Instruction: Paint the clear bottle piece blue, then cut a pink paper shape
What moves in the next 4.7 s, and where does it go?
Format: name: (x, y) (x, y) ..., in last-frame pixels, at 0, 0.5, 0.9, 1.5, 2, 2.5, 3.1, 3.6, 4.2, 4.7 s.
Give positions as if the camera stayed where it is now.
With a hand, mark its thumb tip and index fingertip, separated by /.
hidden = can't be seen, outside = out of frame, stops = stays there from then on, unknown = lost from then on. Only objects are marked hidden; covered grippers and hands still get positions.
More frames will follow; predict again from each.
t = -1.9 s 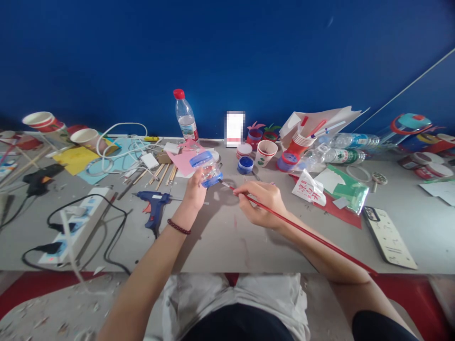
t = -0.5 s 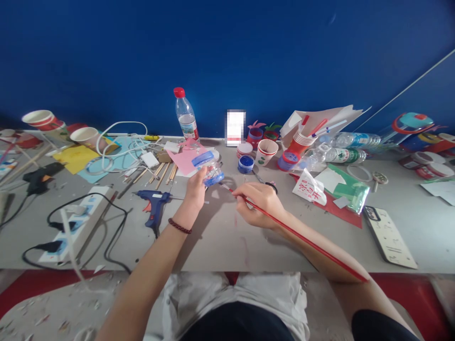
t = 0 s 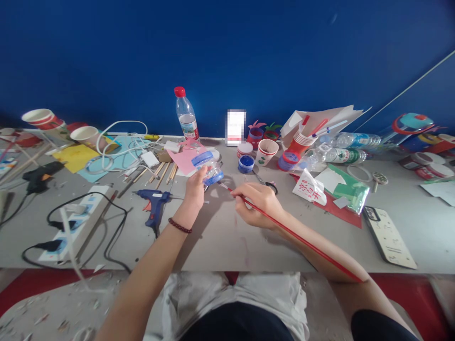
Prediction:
clear bottle piece with blue painted rims: (208, 168) (209, 169) (209, 169) (209, 168) (209, 168) (215, 171) (223, 173) (227, 170) (228, 171) (227, 176)
long red paintbrush: (289, 231) (284, 232) (281, 234) (275, 234) (274, 235) (275, 203) (256, 206) (264, 193) (265, 193) (271, 192)
left hand: (205, 164)/(210, 168) (209, 165)/(211, 168) (210, 165)/(212, 169) (210, 165)/(211, 172) (210, 164)/(213, 170) (217, 168)/(217, 170) (227, 178)/(224, 175) (223, 174)/(223, 171) (225, 177)/(217, 174) (225, 181)/(222, 177)
right hand: (240, 197)/(234, 200) (239, 198)/(231, 201) (238, 200)/(230, 203) (236, 200)/(225, 200) (236, 200)/(228, 201) (245, 174)/(235, 168) (231, 182)/(232, 170) (236, 176)/(237, 166) (233, 180)/(236, 165) (233, 181)/(234, 165)

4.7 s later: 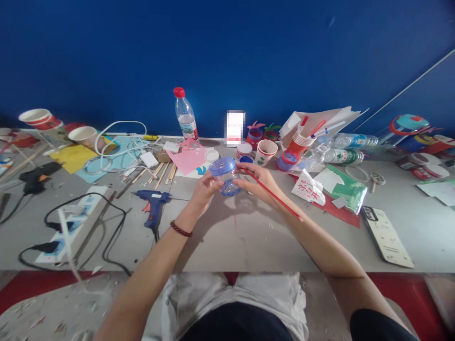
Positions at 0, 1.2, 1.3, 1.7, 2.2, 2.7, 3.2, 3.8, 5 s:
clear bottle piece with blue painted rims: (226, 176) (207, 168) stops
long red paintbrush: (270, 192) (309, 234) (309, 236) (308, 235) (313, 233) (313, 235) (309, 236) (296, 232) (297, 230)
left hand: (225, 182)/(222, 177) (198, 166)/(207, 165) (198, 166)/(207, 165) (199, 166)/(209, 165) (199, 166)/(208, 164) (198, 165)/(206, 163) (200, 165)/(208, 164) (204, 166)/(208, 168) (207, 166)/(211, 170)
right hand: (233, 181)/(233, 165) (248, 189)/(236, 186) (246, 193)/(233, 191) (243, 195)/(229, 196) (244, 197)/(231, 198) (244, 197)/(230, 197) (244, 197)/(228, 196) (240, 196)/(227, 196) (237, 196)/(227, 200)

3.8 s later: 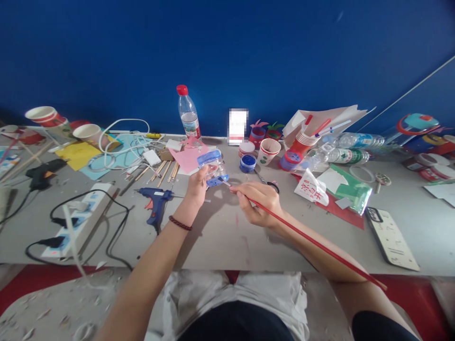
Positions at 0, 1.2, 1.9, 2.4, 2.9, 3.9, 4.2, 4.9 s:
long red paintbrush: (300, 232) (301, 230) (290, 235) (287, 239) (273, 244) (259, 246) (277, 252) (334, 198)
right hand: (243, 194)/(230, 194) (240, 195)/(229, 198) (237, 196)/(227, 198) (235, 198)/(225, 199) (232, 200)/(222, 199) (229, 203)/(222, 204) (234, 202)/(225, 206) (274, 167)/(260, 168)

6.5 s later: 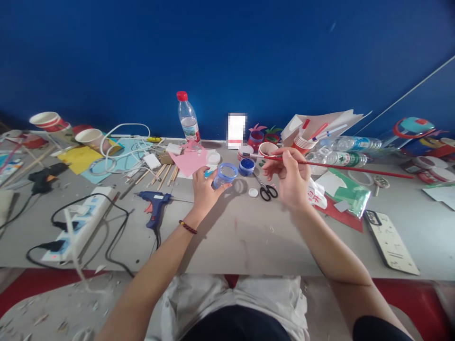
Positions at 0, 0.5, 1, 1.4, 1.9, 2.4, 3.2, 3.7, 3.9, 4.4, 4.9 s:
long red paintbrush: (331, 166) (334, 165) (334, 164) (335, 161) (336, 160) (355, 149) (295, 129) (287, 133) stops
left hand: (228, 182)/(220, 172) (226, 179)/(218, 168) (226, 182)/(214, 168) (211, 185)/(208, 186) (203, 183)/(200, 184) (201, 177)/(201, 177) (227, 193)/(232, 192) stops
right hand: (285, 150)/(274, 158) (286, 148)/(276, 156) (285, 148)/(275, 155) (289, 145)/(284, 150) (286, 144)/(280, 150) (295, 133)/(301, 138) (277, 135)/(276, 143) (278, 133)/(279, 141) stops

